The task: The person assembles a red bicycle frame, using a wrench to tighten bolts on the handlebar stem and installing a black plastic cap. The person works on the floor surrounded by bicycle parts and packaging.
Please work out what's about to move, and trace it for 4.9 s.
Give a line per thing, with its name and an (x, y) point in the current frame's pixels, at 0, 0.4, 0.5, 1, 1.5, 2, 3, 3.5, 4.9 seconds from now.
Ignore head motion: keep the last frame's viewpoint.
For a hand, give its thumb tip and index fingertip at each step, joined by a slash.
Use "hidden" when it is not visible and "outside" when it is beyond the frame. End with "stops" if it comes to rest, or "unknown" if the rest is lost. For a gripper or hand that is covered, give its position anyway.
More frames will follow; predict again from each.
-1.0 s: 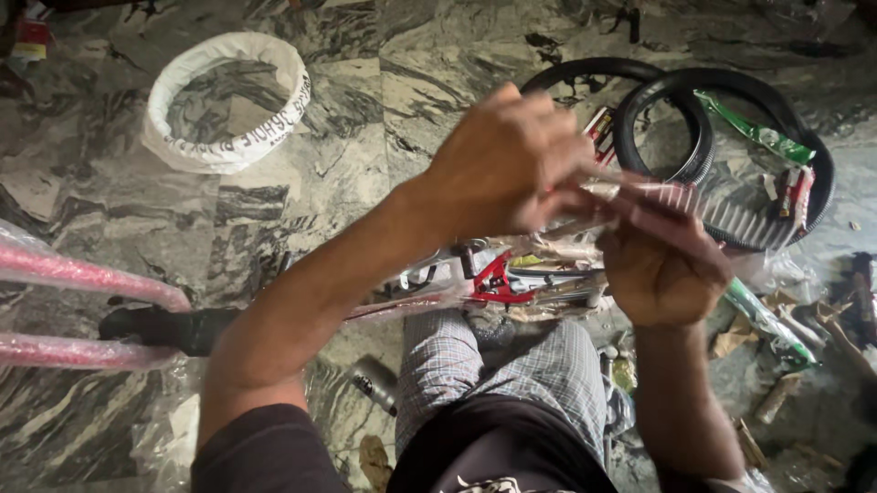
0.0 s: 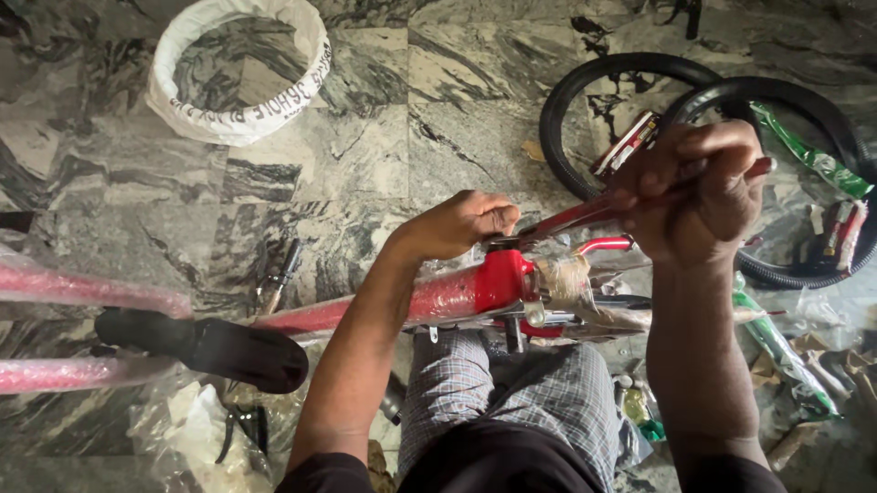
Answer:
red-handled pliers: (610, 208) (636, 209) (638, 211) (617, 206) (520, 198) (620, 196) (457, 192) (631, 194) (672, 183)
left hand: (519, 216)/(503, 232) (525, 216)/(495, 235) (524, 217)/(488, 237) (515, 207)/(495, 233) (493, 211)/(505, 211) (605, 245)/(588, 237) (536, 230)/(530, 203) (640, 238)/(618, 218) (500, 200)/(473, 221)
right hand: (764, 164)/(698, 158) (822, 175)/(743, 158) (827, 175)/(751, 159) (817, 143)/(736, 152) (585, 100)/(487, 146) (778, 143)/(712, 158) (447, 157)/(411, 176) (795, 146)/(717, 155) outside/(862, 130)

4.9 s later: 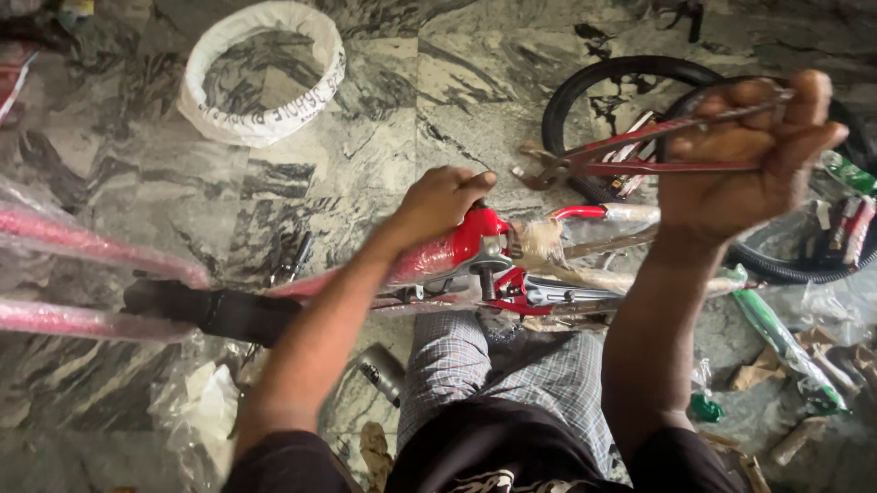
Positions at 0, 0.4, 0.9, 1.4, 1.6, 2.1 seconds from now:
red-handled pliers: (644, 151) (714, 348) (571, 367) (562, 362) (552, 374) (539, 363)
left hand: (490, 178)/(467, 201) (449, 236)/(440, 226) (511, 349)/(508, 337) (498, 337)/(514, 317) (503, 337)/(512, 316) (507, 332)/(511, 308)
right hand: (842, 139)/(808, 85) outside (647, 358)/(618, 320) (647, 373)/(624, 357) (625, 379)/(601, 368) (505, 383)/(508, 375)

